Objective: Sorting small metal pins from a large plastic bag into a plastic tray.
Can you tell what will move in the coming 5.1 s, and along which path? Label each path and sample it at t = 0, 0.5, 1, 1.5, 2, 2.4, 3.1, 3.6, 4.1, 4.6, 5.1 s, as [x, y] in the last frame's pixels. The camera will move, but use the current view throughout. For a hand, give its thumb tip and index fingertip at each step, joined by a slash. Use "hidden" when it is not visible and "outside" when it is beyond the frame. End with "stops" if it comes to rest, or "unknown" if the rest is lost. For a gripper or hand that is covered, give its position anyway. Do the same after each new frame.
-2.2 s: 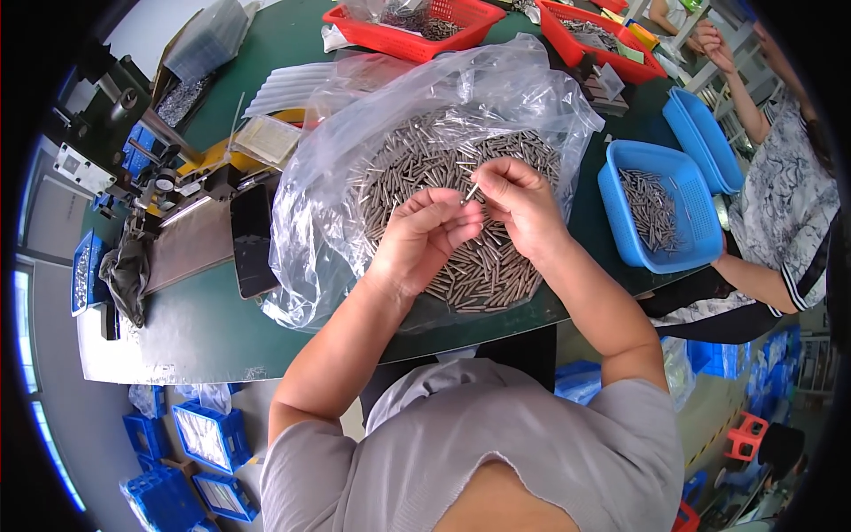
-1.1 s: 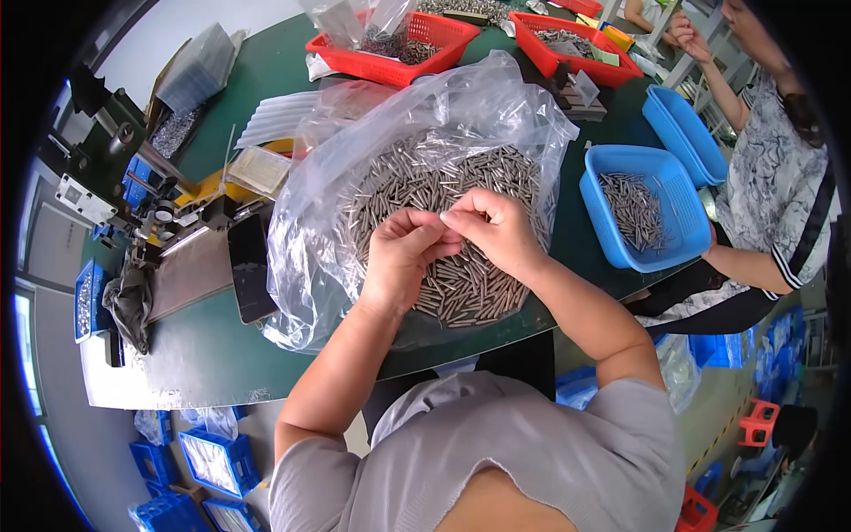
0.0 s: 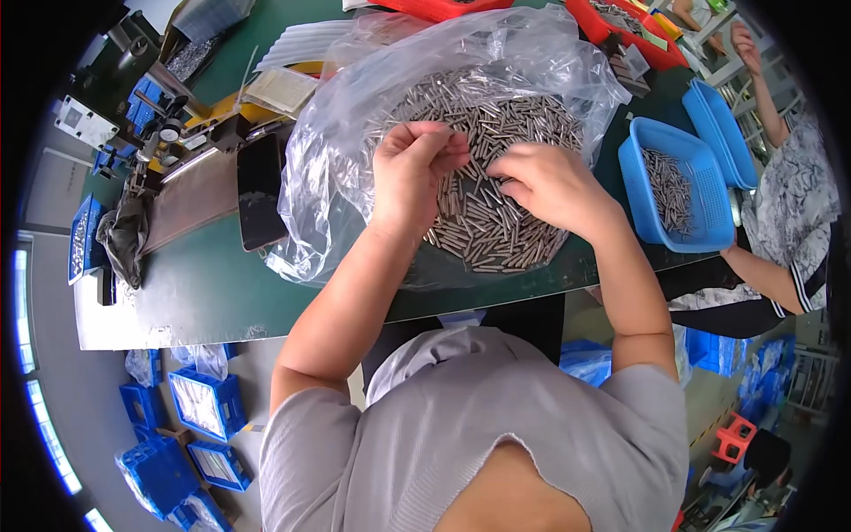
small metal pin: hidden hidden hidden hidden hidden [476, 156] [469, 146] [464, 140] [451, 137] hidden hidden
left hand: [440, 130]/[441, 128] [443, 138]/[446, 137] [443, 142]/[444, 140] [443, 144]/[447, 141] [445, 143]/[448, 141] [458, 150]/[460, 149] [455, 153]/[460, 151] [450, 148]/[457, 147] [430, 140]/[440, 141] [415, 131]/[431, 137] [438, 142]/[443, 137]
right hand: [510, 185]/[504, 174] [488, 180]/[489, 168] [484, 190]/[478, 181] [486, 192]/[483, 186] [491, 182]/[495, 172] [496, 159]/[495, 151] [487, 161]/[488, 156] [469, 152]/[475, 149] [466, 124]/[468, 127] [453, 181]/[463, 164] [490, 159]/[488, 153]

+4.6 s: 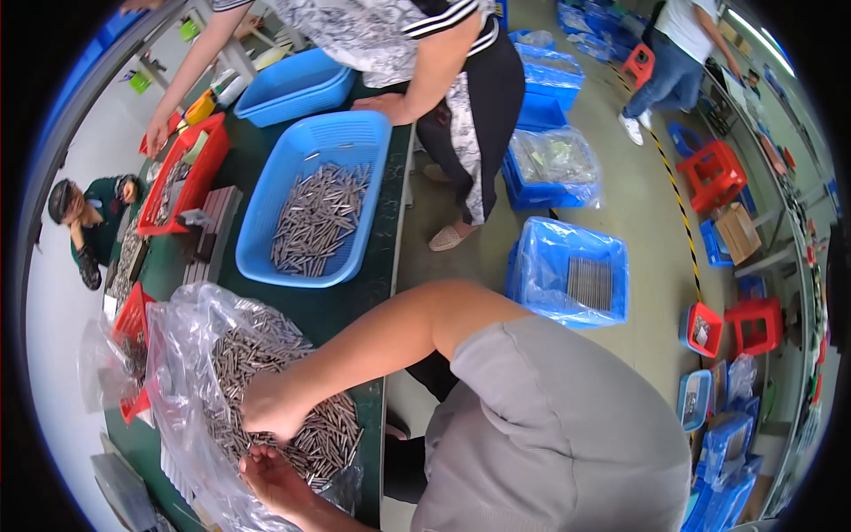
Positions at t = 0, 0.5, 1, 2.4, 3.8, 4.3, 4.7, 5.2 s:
left hand: [244, 466]/[249, 456] [252, 456]/[248, 452] [259, 448]/[257, 441] [249, 453]/[247, 450] [256, 446]/[258, 443] [250, 452]/[251, 449] [254, 448]/[253, 443] [261, 442]/[261, 437]
right hand: [287, 441]/[275, 424] [267, 419]/[265, 414] [245, 426]/[246, 426] [289, 414]/[282, 407] [229, 406]/[242, 404] [307, 418]/[294, 408] [258, 427]/[272, 418] [257, 422]/[273, 408]

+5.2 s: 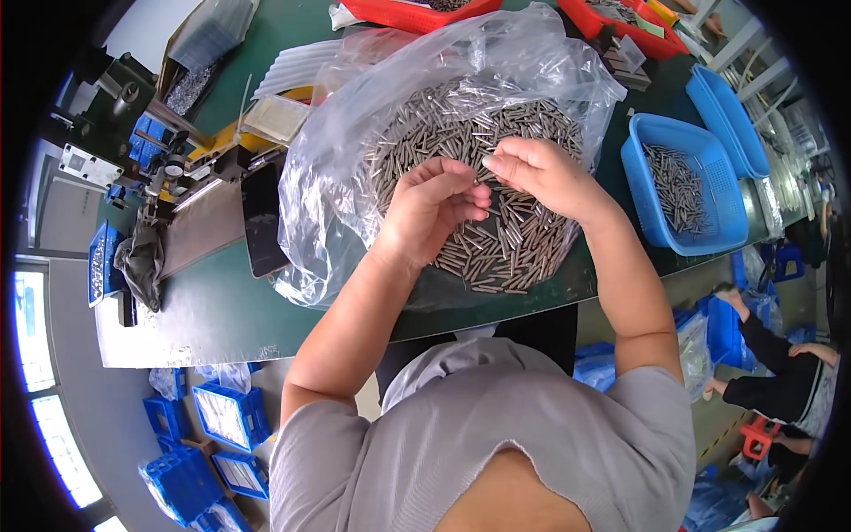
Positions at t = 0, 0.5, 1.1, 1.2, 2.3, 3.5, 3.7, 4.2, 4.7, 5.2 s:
left hand: [464, 174]/[469, 172] [467, 174]/[471, 175] [437, 158]/[440, 159] [439, 157]/[442, 158] [462, 173]/[469, 170] [443, 161]/[449, 158] [444, 159]/[449, 157] [454, 169]/[459, 169] [468, 182]/[472, 185] [473, 190]/[475, 190]
right hand: [488, 164]/[504, 179] [479, 163]/[493, 172] [491, 205]/[493, 196] [492, 209]/[494, 197] [492, 152]/[489, 153] [563, 193]/[558, 180] [518, 202]/[509, 195] [499, 177]/[500, 170] [500, 183]/[499, 179] [499, 188]/[506, 177]

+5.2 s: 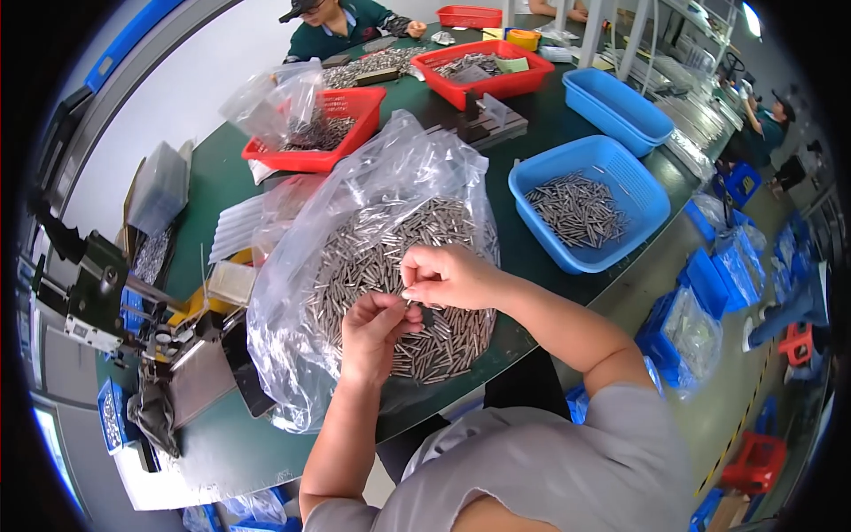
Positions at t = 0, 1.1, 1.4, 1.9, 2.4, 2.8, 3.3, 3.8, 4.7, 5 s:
left hand: [396, 303]/[399, 302] [371, 288]/[373, 286] [370, 291]/[372, 289] [391, 294]/[397, 292] [394, 296]/[400, 293] [393, 295]/[398, 290] [398, 297]/[403, 295] [395, 295]/[400, 293] [373, 288]/[376, 286] [386, 293]/[392, 288]
right hand: [414, 295]/[417, 283] [423, 260]/[418, 261] [425, 304]/[424, 292] [421, 287]/[421, 286] [414, 282]/[418, 282] [425, 283]/[427, 281] [426, 287]/[428, 284] [407, 278]/[409, 280] [430, 308]/[433, 300] [417, 265]/[416, 268]

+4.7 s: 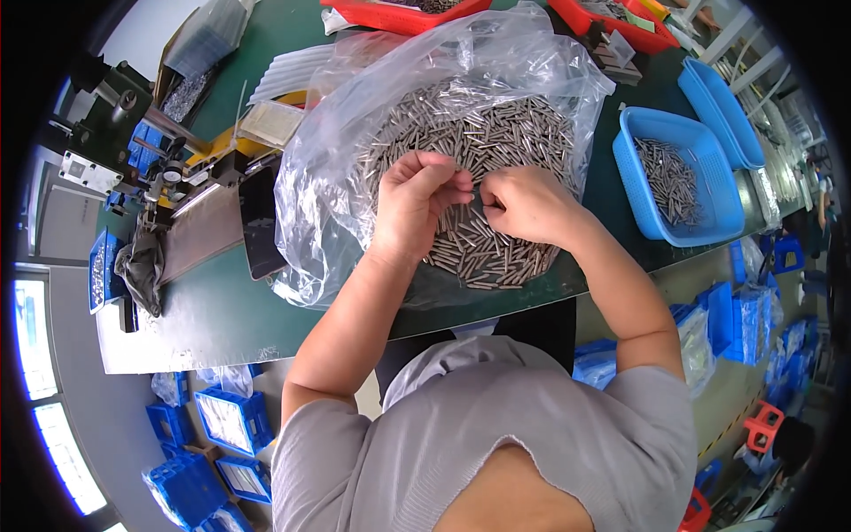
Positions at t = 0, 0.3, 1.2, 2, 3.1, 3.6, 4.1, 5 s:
small metal pin: hidden hidden hidden hidden [478, 178] [536, 157] hidden hidden
left hand: [445, 162]/[448, 161] [458, 173]/[465, 170] [459, 171]/[464, 171] [451, 167]/[455, 166] [465, 178]/[470, 174] [448, 163]/[454, 163] [446, 163]/[450, 162] [453, 166]/[457, 166]
right hand: [493, 208]/[499, 200] [507, 155]/[502, 157] [514, 141]/[506, 141] [504, 195]/[509, 188] [489, 169]/[485, 172] [527, 136]/[520, 137] [500, 209]/[507, 200] [503, 190]/[508, 180]

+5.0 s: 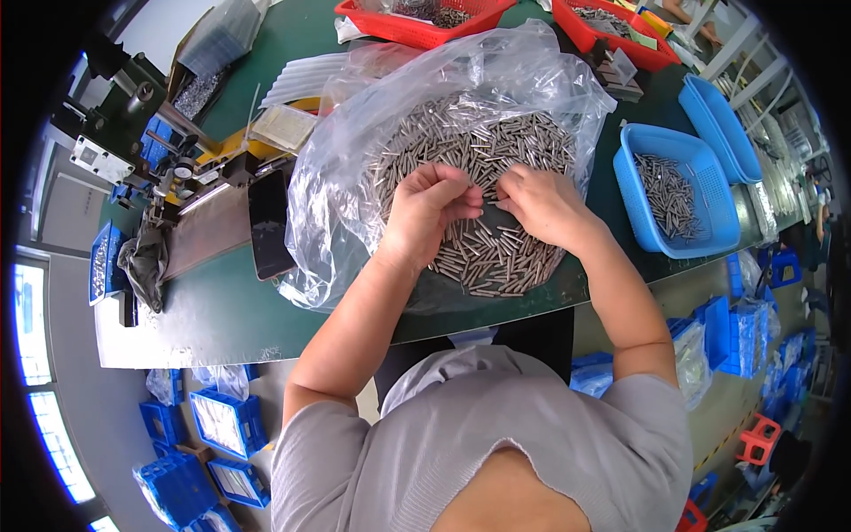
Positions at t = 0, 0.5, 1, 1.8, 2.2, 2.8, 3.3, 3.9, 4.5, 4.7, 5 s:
small metal pin: hidden hidden hidden hidden hidden [480, 181] [480, 192] [505, 185] hidden hidden hidden
right hand: [506, 202]/[511, 193] [503, 192]/[506, 189] [491, 196]/[496, 192] [661, 164]/[662, 147] [518, 227]/[511, 218] [495, 175]/[490, 170] [491, 186]/[491, 183] [502, 165]/[494, 170] [485, 216]/[485, 204] [490, 215]/[491, 206] [491, 196]/[494, 193]

